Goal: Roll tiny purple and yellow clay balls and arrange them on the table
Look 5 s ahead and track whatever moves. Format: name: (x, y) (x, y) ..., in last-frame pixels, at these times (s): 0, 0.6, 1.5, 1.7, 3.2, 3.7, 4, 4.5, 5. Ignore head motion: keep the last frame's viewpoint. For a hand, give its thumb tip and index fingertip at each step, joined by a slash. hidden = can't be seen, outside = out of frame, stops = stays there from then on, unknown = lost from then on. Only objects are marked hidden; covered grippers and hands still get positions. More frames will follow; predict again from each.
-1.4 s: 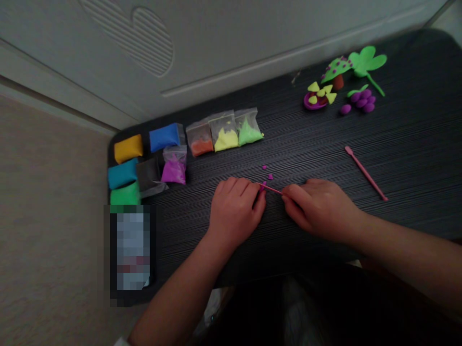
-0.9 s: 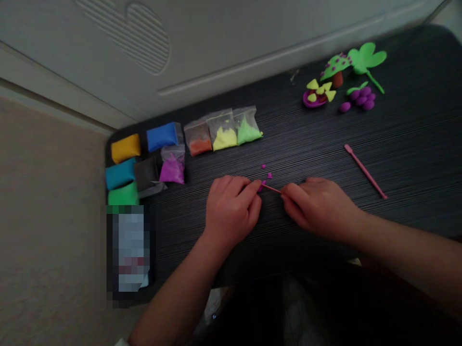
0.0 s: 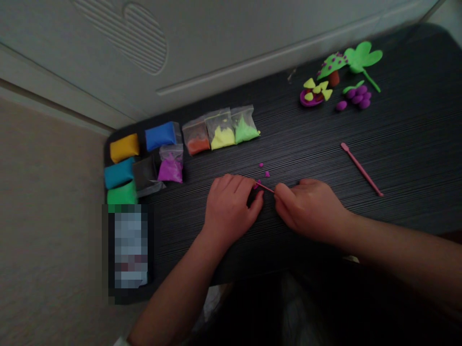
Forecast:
pink clay knife: (274, 192) (274, 191) (273, 184) (278, 178) (280, 164) (291, 156) (293, 157) (277, 151) (277, 151)
small purple clay lump: (256, 185) (256, 186) (249, 186) (247, 185) (246, 182) (245, 179) (247, 175) (247, 174) hidden
left hand: (260, 193)/(255, 189) (256, 192)/(254, 192) (250, 190)/(251, 175) (248, 191)/(250, 177) (253, 186)/(248, 182) (252, 183)/(246, 181) (249, 180)/(250, 173) (250, 179)/(250, 173) (251, 179)/(253, 171)
right hand: (281, 201)/(285, 203) (282, 199)/(285, 198) (284, 193)/(288, 190) (289, 186)/(292, 184) (292, 174)/(290, 167) (299, 161)/(297, 156) (299, 162)/(296, 149) (276, 181)/(271, 172) (272, 181)/(270, 176)

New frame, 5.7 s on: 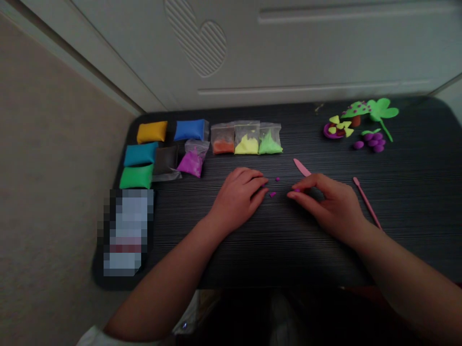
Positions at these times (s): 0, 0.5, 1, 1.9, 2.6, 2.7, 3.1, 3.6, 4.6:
tiny purple clay ball: (297, 190) (292, 182) (283, 188) stops
small purple clay lump: hidden (261, 185) (268, 189) hidden (270, 190) (269, 190) (270, 190) (270, 190) (280, 198)
left hand: (267, 191)/(269, 182) (263, 189)/(265, 179) (271, 194)/(269, 190) (282, 206)/(280, 205) (273, 199)/(266, 192) (273, 199)/(267, 190) (273, 196)/(274, 188) (276, 198)/(275, 188) (282, 203)/(284, 196)
right hand: (292, 196)/(294, 192) (296, 191)/(286, 180) (287, 197)/(282, 185) (286, 211)/(280, 204) (297, 206)/(304, 204) (296, 204)/(298, 192) (296, 197)/(304, 192) (292, 198)/(289, 186) (288, 206)/(282, 200)

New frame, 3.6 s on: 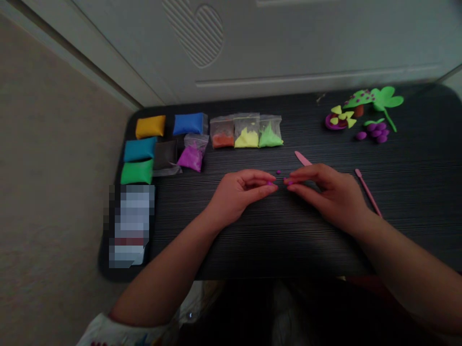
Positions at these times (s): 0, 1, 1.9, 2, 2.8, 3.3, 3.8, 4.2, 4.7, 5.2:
tiny purple clay ball: (285, 180) (285, 180) (285, 180) (285, 180) (285, 180) (285, 180) (285, 181) (284, 178) (291, 178) (308, 183)
small purple clay lump: (270, 183) (281, 190) (276, 192) (274, 191) (265, 185) (260, 182) (259, 177) (259, 173) (261, 173) (258, 176)
left hand: (276, 190)/(276, 181) (283, 195)/(284, 188) (276, 191)/(277, 187) (279, 194)/(280, 190) (273, 186)/(271, 185) (276, 187)/(260, 185) (271, 181)/(255, 186) (267, 178)/(262, 172) (266, 177)/(261, 171) (265, 177)/(255, 179)
right hand: (292, 190)/(290, 178) (289, 198)/(282, 192) (291, 201)/(289, 197) (290, 202)/(287, 196) (315, 179)/(313, 175) (299, 180)/(303, 179) (291, 184)/(289, 180) (288, 183)/(284, 178) (292, 185)/(295, 181) (295, 190)/(308, 183)

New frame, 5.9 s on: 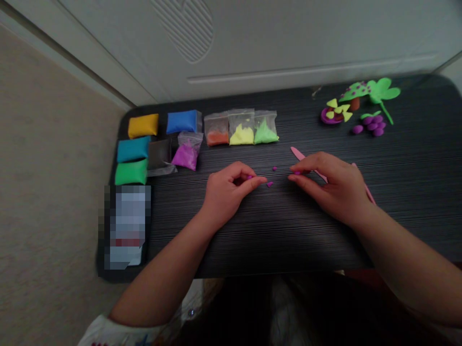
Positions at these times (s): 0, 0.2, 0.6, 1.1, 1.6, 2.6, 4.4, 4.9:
tiny purple clay ball: (297, 173) (297, 173) (290, 173) (284, 173) (259, 233) hidden hidden hidden
small purple clay lump: (250, 177) (258, 173) hidden hidden hidden (223, 194) stops
left hand: (264, 180)/(256, 181) (255, 172)/(259, 168) (251, 172)/(261, 158) (255, 175)/(262, 153) (232, 155)/(288, 141) (264, 193)/(308, 157) (211, 289)/(242, 199) unknown
right hand: (294, 180)/(293, 173) (296, 180)/(291, 176) (298, 176)/(290, 172) (287, 180)/(280, 175) (256, 245)/(267, 226) unknown

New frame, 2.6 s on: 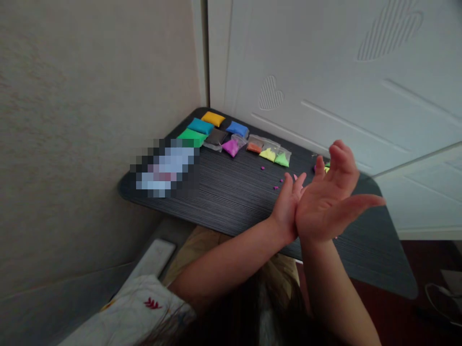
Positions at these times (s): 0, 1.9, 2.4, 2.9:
left hand: (287, 172)/(309, 169) (264, 186)/(274, 172) unknown
right hand: (367, 207)/(334, 146) (262, 264)/(243, 195) (326, 235)/(279, 162) unknown

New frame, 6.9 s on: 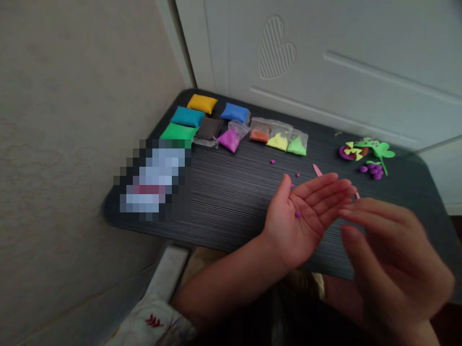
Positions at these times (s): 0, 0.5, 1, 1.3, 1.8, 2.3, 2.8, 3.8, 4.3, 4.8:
tiny purple clay ball: (297, 213) (312, 231) (378, 252) (367, 245) (378, 189) (313, 177) (301, 179) stops
left hand: (291, 177)/(339, 179) (291, 175)/(356, 180) (370, 245)/(394, 253) (360, 241)/(380, 245) (260, 176)/(274, 176) (292, 171)/(293, 166) (293, 177)/(298, 175) (293, 174)/(298, 169) (291, 172)/(299, 167) (296, 177)/(296, 172)
right hand: (343, 236)/(347, 212) (315, 242)/(310, 230) (351, 257)/(389, 250) (350, 248)/(374, 238) (371, 197)/(372, 183) (315, 182)/(308, 176) (305, 182)/(301, 180) (306, 183)/(302, 176) stops

